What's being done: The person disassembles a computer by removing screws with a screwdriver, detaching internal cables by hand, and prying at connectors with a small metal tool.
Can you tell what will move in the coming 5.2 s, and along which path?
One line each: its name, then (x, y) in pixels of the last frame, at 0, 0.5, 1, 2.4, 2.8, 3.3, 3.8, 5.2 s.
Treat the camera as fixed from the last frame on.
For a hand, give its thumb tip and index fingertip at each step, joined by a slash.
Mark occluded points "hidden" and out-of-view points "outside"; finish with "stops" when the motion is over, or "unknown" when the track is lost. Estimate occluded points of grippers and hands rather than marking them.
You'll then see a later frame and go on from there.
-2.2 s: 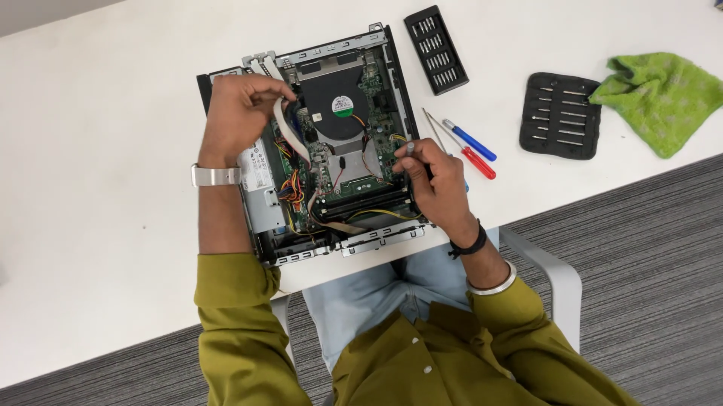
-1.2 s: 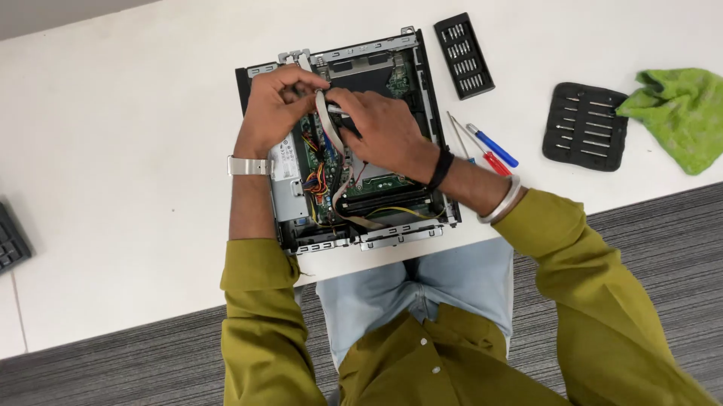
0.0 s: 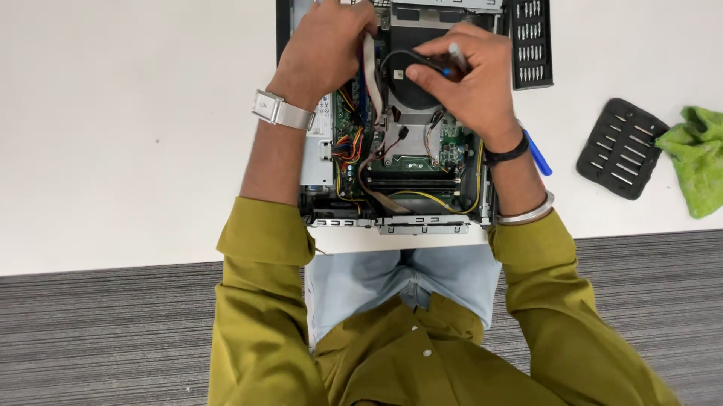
grey ribbon cable: (377, 107) (370, 104) (377, 95) (397, 90) (398, 91) (400, 94) (404, 99) (413, 101)
black SATA cable with blue plug: (404, 54) (411, 67) (425, 50) (436, 41) (436, 44) (429, 45) stops
silver precision screwdriver: (458, 56) (438, 106) (442, 102) (458, 88) (460, 89) (459, 90) (463, 90) (467, 87)
left hand: (360, 37)/(369, 28) (363, 32)/(366, 33) (371, 29)/(373, 33) (401, 25)/(400, 31) (395, 27)/(396, 31) (401, 34)/(400, 38) (400, 33)/(403, 27) (403, 36)/(409, 30)
right hand: (410, 66)/(424, 57) (417, 115)/(417, 83) (427, 107)/(426, 73) (437, 100)/(442, 61) (439, 102)/(443, 65) (440, 103)/(443, 64) (441, 103)/(442, 67) (444, 97)/(449, 61)

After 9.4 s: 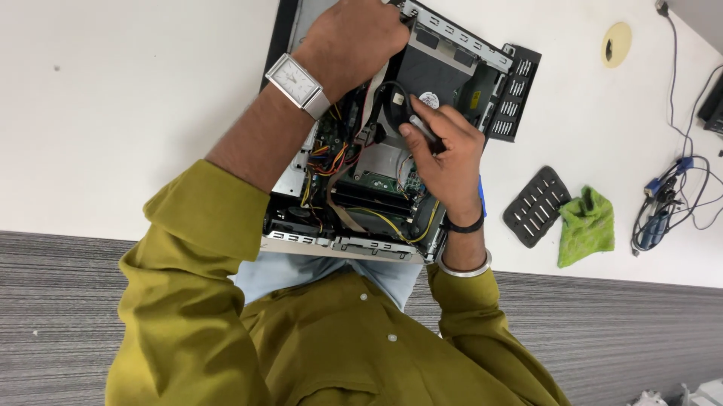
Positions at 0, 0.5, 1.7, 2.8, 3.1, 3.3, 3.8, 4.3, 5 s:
grey ribbon cable: (366, 117) (364, 117) (351, 122) (393, 130) (394, 129) (402, 132) (369, 130) (376, 131) (356, 128)
black SATA cable with blue plug: (392, 85) (393, 84) (391, 93) (409, 119) (405, 118) (409, 118) (396, 108) (399, 107) (391, 100)
silver precision screwdriver: (421, 126) (423, 127) (447, 137) (445, 134) (430, 126) (431, 126) (420, 126) stops
left hand: (377, 36)/(379, 40) (368, 35)/(375, 34) (367, 33)/(386, 8) (402, 50)/(419, 25) (393, 46)/(408, 11) (390, 74)/(401, 31) (367, 59)/(363, 48) (376, 44)/(412, 5) (361, 41)/(369, 33)
right hand: (402, 126)/(413, 97) (403, 125)/(415, 95) (413, 123)/(425, 103) (420, 124)/(426, 110) (414, 125)/(419, 110) (414, 125)/(419, 112) (396, 126)/(407, 109) stops

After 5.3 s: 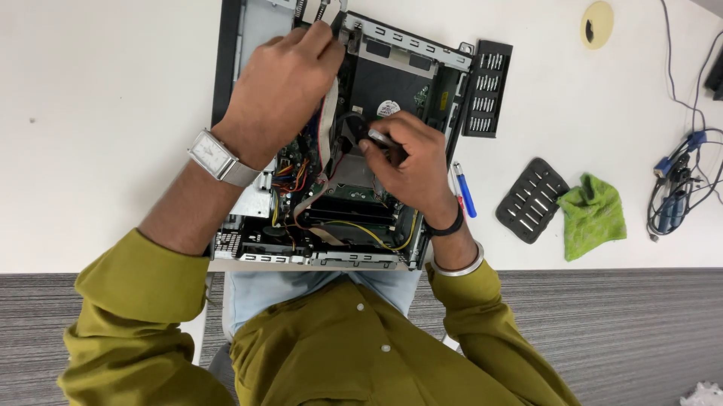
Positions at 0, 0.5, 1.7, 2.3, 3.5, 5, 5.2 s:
grey ribbon cable: (324, 144) (325, 137) (337, 133) (345, 132) (363, 148) (368, 179) (366, 174)
silver precision screwdriver: (381, 139) (389, 135) (366, 82) (362, 77) (358, 80) (358, 73) (356, 71)
left hand: (318, 69)/(324, 59) (321, 51)/(327, 50) (345, 56)/(347, 56) unknown
right hand: (365, 143)/(372, 132) (368, 138)/(371, 123) (362, 87)/(361, 68) (348, 77)/(351, 52) (360, 83)/(352, 66) (367, 87)/(364, 73) (365, 87)/(361, 71)

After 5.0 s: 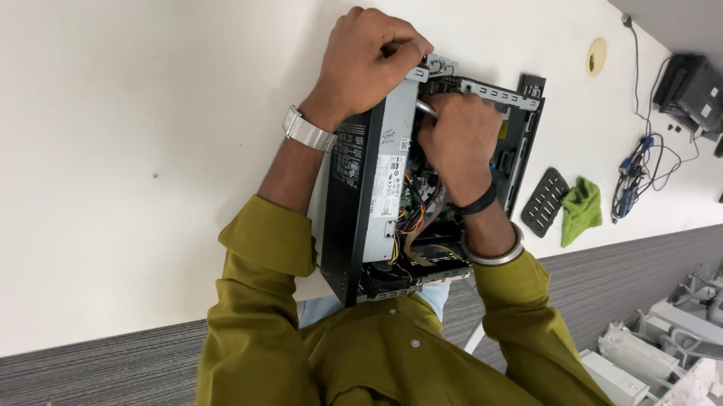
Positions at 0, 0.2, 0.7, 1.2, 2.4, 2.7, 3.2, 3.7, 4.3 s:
grey ribbon cable: (436, 203) (435, 198) (440, 186) (438, 193) (431, 203) (430, 204) (434, 205) (429, 208) hidden
silver precision screwdriver: (426, 108) (426, 107) (426, 111) (437, 120) (432, 123) (433, 124) (430, 125) (418, 123) hidden
left hand: (420, 40)/(423, 45) (420, 40)/(426, 44) (414, 39)/(424, 44) (414, 40)/(423, 48) (420, 40)/(419, 50) (421, 39)/(417, 53) (415, 38)/(422, 48) (410, 40)/(425, 44) (404, 45)/(427, 45)
right hand: (436, 122)/(431, 108) (434, 122)/(429, 106) (429, 124)/(431, 112) (428, 127)/(422, 101) (430, 129)/(422, 102) (432, 130)/(422, 101) (426, 130)/(419, 101) (426, 126)/(421, 93) (422, 130)/(427, 123)

